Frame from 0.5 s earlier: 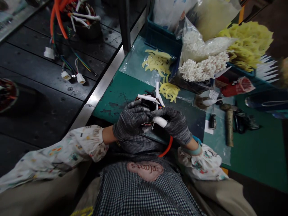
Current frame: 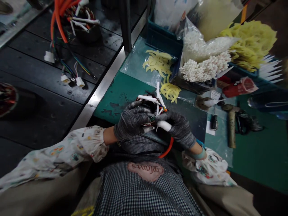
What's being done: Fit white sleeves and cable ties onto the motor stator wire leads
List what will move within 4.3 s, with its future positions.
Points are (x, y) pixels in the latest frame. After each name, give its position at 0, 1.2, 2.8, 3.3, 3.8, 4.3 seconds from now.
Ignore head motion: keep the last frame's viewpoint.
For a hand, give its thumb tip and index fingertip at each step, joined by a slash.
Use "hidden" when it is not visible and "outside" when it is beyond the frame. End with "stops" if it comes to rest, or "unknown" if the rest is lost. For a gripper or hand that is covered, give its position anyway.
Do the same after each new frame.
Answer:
white cable tie: (157, 127) hidden (164, 102) (164, 103) stops
white cable tie: hidden hidden hidden (158, 128) (153, 125) (148, 123)
left hand: (153, 123)/(153, 119) (154, 125)/(155, 120) (148, 121)/(146, 118) (148, 122)/(148, 116) (147, 122)/(148, 115) (147, 123)/(147, 120)

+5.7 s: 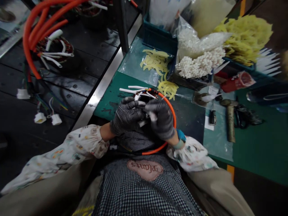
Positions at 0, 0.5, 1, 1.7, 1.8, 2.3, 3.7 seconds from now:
motor stator with orange cable: (146, 105) (142, 106) (144, 105) (146, 121) (147, 122) (149, 120) (159, 111)
white-handled snips: (208, 98) (208, 98) (215, 92) (156, 136) (157, 137) (162, 136) (213, 111)
white cable tie: hidden hidden hidden (166, 141) (164, 141) (169, 132) (181, 125)
white cable tie: (148, 119) (142, 122) (145, 120) (147, 146) (148, 146) (149, 145) (154, 137)
right hand: (148, 111)/(142, 114) (217, 102)/(221, 102) (210, 95)/(212, 95) (156, 142)/(156, 129) (155, 141)/(156, 129) (160, 138)/(161, 128) (210, 110)/(206, 106)

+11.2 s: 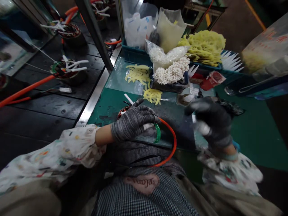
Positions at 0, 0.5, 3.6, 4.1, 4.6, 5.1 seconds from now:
motor stator with orange cable: (131, 120) (139, 123) (134, 120) (131, 121) (129, 129) (132, 131)
left hand: (152, 123)/(159, 122) (156, 132)/(155, 123) (131, 136)/(137, 128) (123, 139)/(127, 137) (128, 139)/(133, 111) (127, 144)/(127, 119)
right hand: (178, 125)/(175, 112) (162, 134)/(157, 130) unknown

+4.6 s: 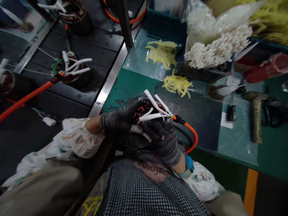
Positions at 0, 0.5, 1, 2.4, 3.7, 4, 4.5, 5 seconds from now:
motor stator with orange cable: (145, 117) (148, 120) (155, 117) (165, 115) (157, 105) (156, 105) stops
white cable tie: hidden hidden hidden hidden hidden (174, 123) (161, 107) (164, 119)
left hand: (145, 128)/(153, 98) (142, 132)/(145, 106) (151, 133)/(163, 110) (162, 123)/(167, 101) (149, 116)/(155, 116) (158, 121)/(158, 116) (160, 120)/(164, 115) (161, 118)/(162, 114)
right hand: (141, 132)/(138, 122) (147, 139)/(140, 134) (158, 126)/(161, 109) (165, 124)/(163, 115) unknown

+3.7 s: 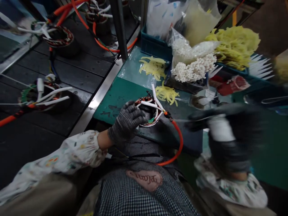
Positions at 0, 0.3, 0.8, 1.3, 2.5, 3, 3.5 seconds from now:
white cable tie: hidden (163, 128) (152, 113) (155, 124) (153, 123) (150, 117) (161, 120)
left hand: (141, 122)/(146, 122) (149, 126)/(149, 122) (152, 125)/(154, 121) stops

